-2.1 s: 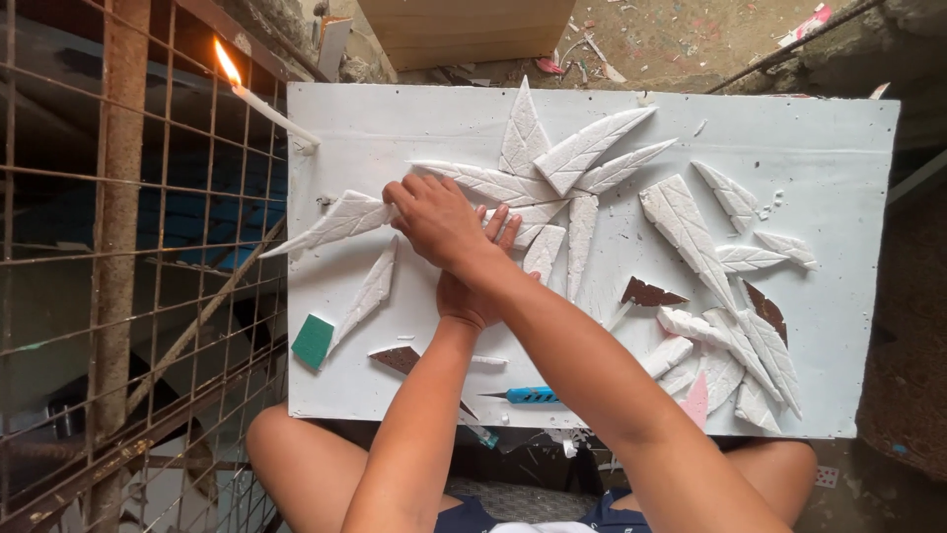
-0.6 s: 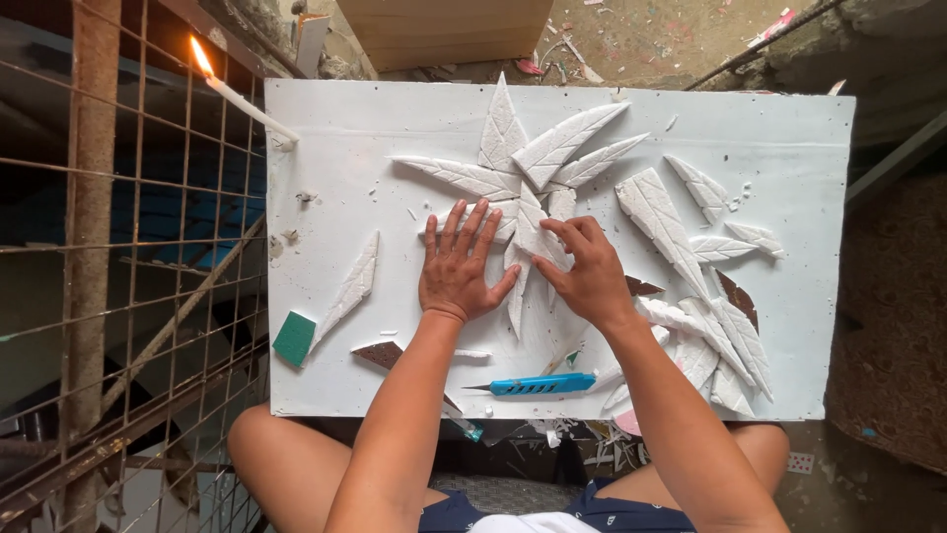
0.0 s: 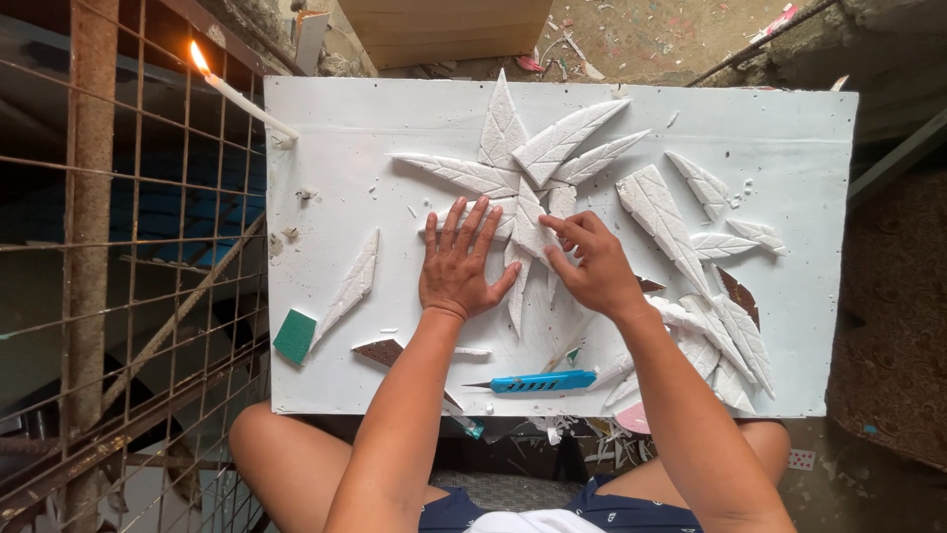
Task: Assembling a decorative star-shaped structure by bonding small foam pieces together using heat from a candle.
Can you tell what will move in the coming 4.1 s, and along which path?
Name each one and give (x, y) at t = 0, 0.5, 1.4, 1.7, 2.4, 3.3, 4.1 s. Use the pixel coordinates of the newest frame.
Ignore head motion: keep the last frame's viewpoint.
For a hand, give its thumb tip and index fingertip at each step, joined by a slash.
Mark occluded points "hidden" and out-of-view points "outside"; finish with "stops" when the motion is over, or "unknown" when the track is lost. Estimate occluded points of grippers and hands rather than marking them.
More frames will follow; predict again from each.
angular white foam leaf with a thin tip: (536, 230) (534, 241) (562, 310) stops
long straight white foam leaf: (660, 221) (660, 221) (623, 223) (576, 218) (575, 216) (584, 223) (580, 231)
left hand: (518, 265)/(501, 208) (518, 265)/(501, 208) (516, 266)/(501, 209) (517, 266)/(501, 209) (518, 266)/(519, 216) (539, 175)/(538, 148) (543, 187)/(547, 144)
right hand: (548, 247)/(542, 219) (536, 264)/(533, 229) (611, 244)/(613, 206) (568, 236)/(558, 204) (563, 227)/(560, 205) (545, 227)/(557, 213) (555, 243)/(562, 218)

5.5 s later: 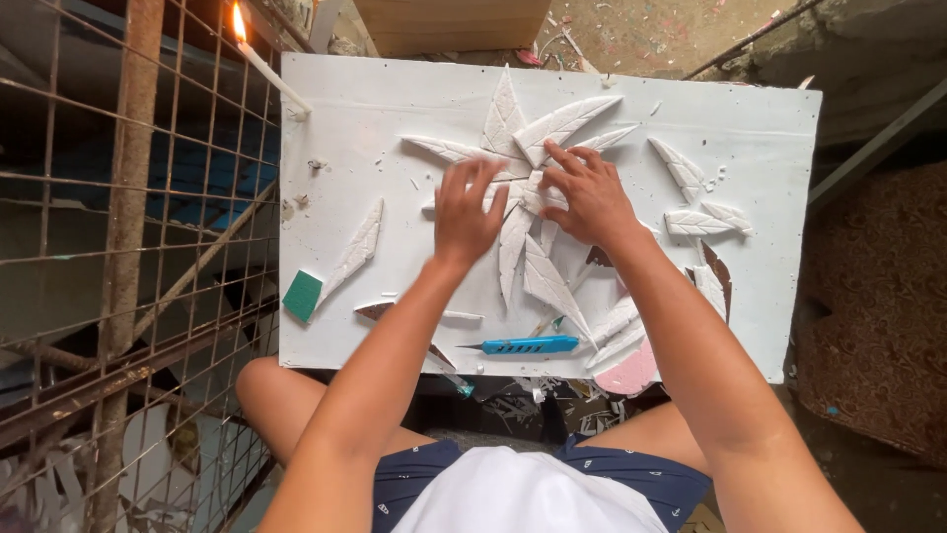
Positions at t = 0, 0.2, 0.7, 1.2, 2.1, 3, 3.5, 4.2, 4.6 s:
angular white foam leaf with a thin tip: (549, 284) (549, 284) (540, 275) (456, 193) (479, 142) (441, 174) (461, 209) (554, 153) (616, 157)
left hand: (504, 188)/(506, 165) (539, 296)/(539, 267) (567, 313)/(565, 288) (417, 213)/(446, 176) (483, 172)/(495, 143) (414, 160)/(419, 170) (447, 200)/(447, 203) (566, 162)/(540, 156) (554, 151)/(541, 121)
right hand: (545, 210)/(545, 193) (546, 212)/(547, 191) (546, 209)/(544, 192) (545, 209)/(543, 193) (544, 208)/(543, 192) (543, 207)/(540, 191) (545, 210)/(543, 190) (586, 178)/(580, 151) (646, 175)/(644, 153)

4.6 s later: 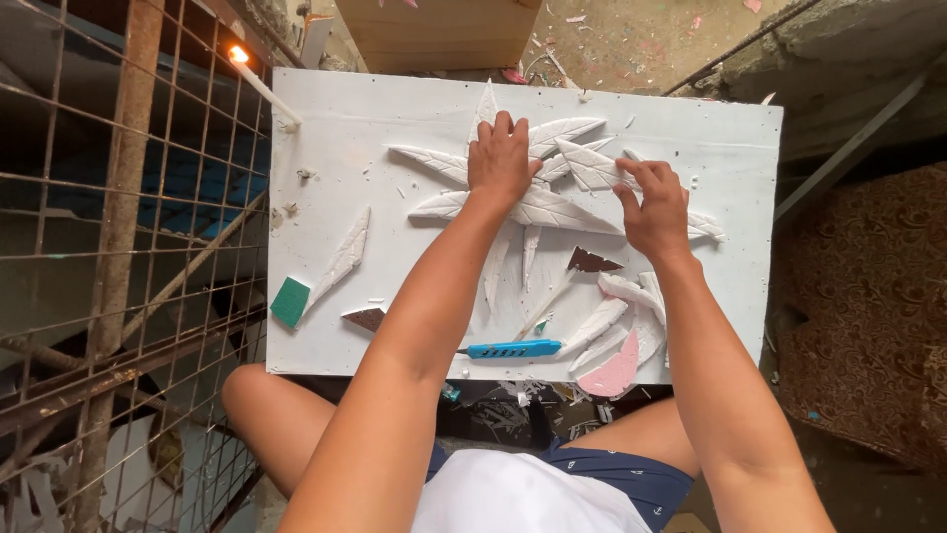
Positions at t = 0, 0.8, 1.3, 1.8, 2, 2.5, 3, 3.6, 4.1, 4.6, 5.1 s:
angular white foam leaf with a thin tip: (595, 169) (537, 165) (579, 158) (642, 191) (625, 206) (587, 238) (549, 275) (710, 197) (705, 181) stops
curved white foam leaf with a square base: (552, 135) (463, 133) (515, 129) (552, 141) (547, 144) (543, 146) stops
small narrow white foam leaf: hidden hidden hidden hidden hidden hidden (690, 315) (690, 315) (690, 315) (747, 295) (752, 310)
left hand: (535, 163)/(521, 134) (464, 181)/(439, 140) (507, 174)/(489, 135) (538, 173)/(525, 126) (518, 182)/(514, 144) (510, 186)/(515, 169) (487, 200)/(492, 172) (480, 246)/(469, 208) stops
right hand: (621, 185)/(619, 164) (569, 173)/(562, 154) (609, 172)/(606, 154) (664, 215)/(665, 196) (649, 229)/(652, 209) (608, 257)/(610, 235) (578, 286)/(576, 265) (724, 225)/(734, 207) (711, 267)/(727, 259) (739, 310)/(759, 294) (646, 330)/(679, 338)

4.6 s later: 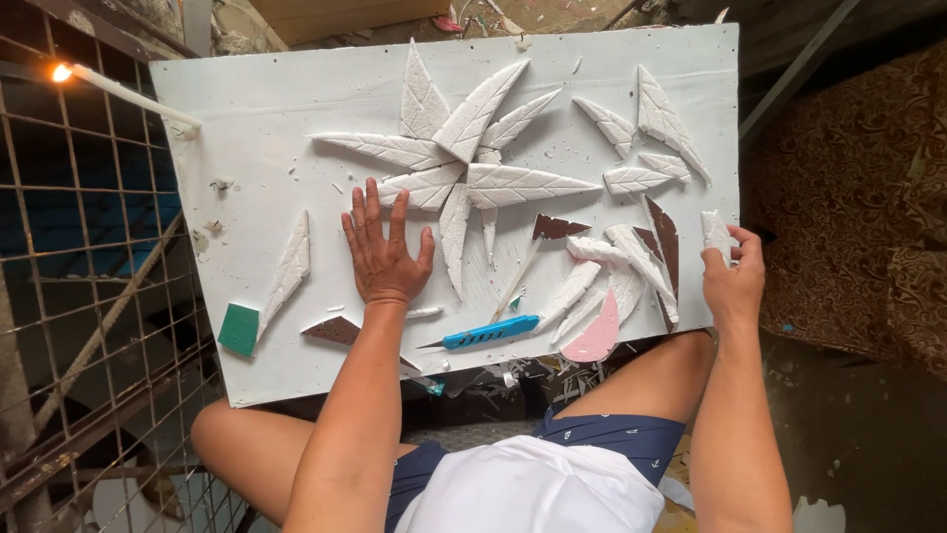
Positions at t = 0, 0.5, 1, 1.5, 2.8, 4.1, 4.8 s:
slender white foam leaf: (291, 265) (291, 265) (291, 265) (291, 265) (291, 265) (294, 251) (370, 176)
small narrow white foam leaf: (716, 237) (723, 253) (731, 270) (612, 252) (457, 236) (492, 252) (511, 276)
broad curved white foam leaf: (626, 289) (625, 284) (678, 279) (551, 249) (436, 206) (458, 227) (479, 255)
narrow pointed white foam leaf: (641, 262) (637, 255) (651, 230) (633, 224) stops
left hand: (428, 229)/(408, 191) (425, 230)/(405, 192) (422, 231)/(401, 191) (421, 231)/(407, 194) (424, 237)/(406, 210) (318, 260)/(288, 231) (392, 191)/(401, 164)
right hand: (710, 253)/(728, 233) (619, 291)/(653, 292) (684, 277)/(712, 270) (565, 256)/(582, 249) (446, 249)/(465, 222) (455, 273)/(482, 245) (475, 295)/(501, 267)

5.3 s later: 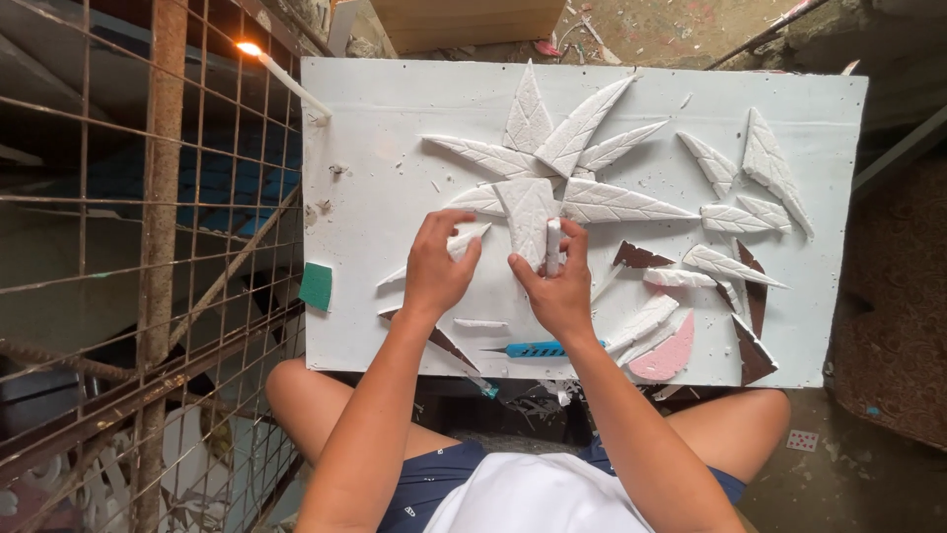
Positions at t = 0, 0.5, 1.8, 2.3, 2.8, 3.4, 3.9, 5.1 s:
curved white foam leaf with a square base: (579, 127) (579, 127) (591, 115) stops
slender white foam leaf: (441, 252) (428, 257) (415, 245) (479, 157) (472, 171) (481, 171) (478, 169) (481, 121)
small narrow white foam leaf: (553, 246) (538, 247) (572, 145) (555, 143) (553, 140) stops
broad curved white foam leaf: (528, 216) (510, 210) (532, 302) stops
left hand: (476, 241)/(475, 219) (488, 208)/(482, 188) (438, 259)/(451, 241) (496, 179)/(516, 167) (494, 184)/(508, 168) (508, 184)/(521, 164) (507, 178)/(522, 163) (490, 148)/(515, 144)
right hand: (514, 259)/(556, 225) (496, 262)/(529, 226) (575, 161)/(572, 128) (566, 165)/(565, 133) stops

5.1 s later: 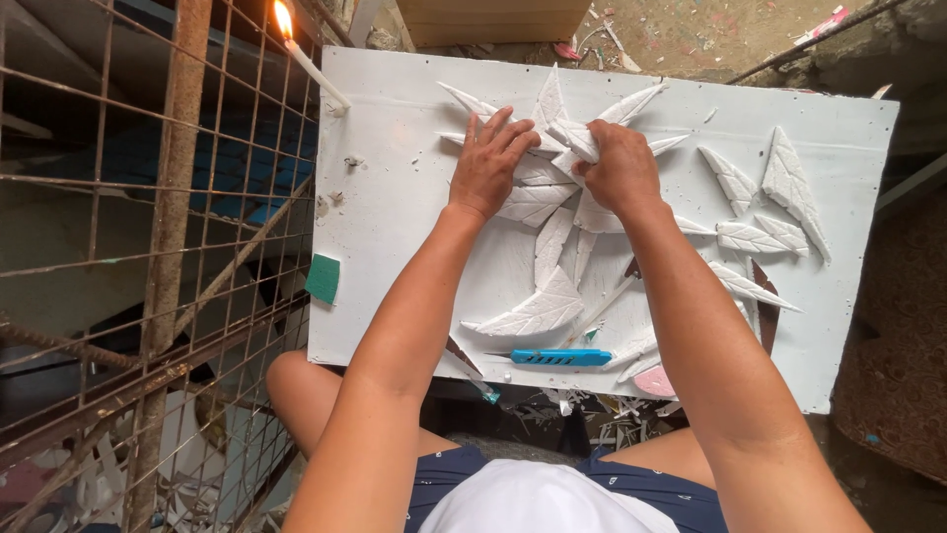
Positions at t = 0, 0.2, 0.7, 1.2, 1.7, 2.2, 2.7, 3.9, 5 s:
slender white foam leaf: (500, 121) (501, 120) (494, 129) (509, 133) stops
small narrow white foam leaf: (573, 139) (573, 138) (576, 135) (575, 133) (576, 133) (579, 128) (578, 130) (584, 130) (617, 217)
left hand: (507, 149)/(533, 146) (508, 149)/(534, 146) (510, 156)/(523, 152) (538, 168)/(542, 161) (544, 176)/(547, 153) (550, 181)/(555, 168) (547, 181)/(554, 169) (549, 180)/(555, 158) (550, 181)/(567, 165)
right hand: (584, 165)/(588, 135) (584, 165)/(588, 134) (586, 168)/(590, 136) (585, 161)/(590, 130) (584, 163)/(590, 132) (583, 162)/(589, 131) (582, 167)/(588, 134) (583, 164)/(593, 130) (609, 237)/(615, 197)

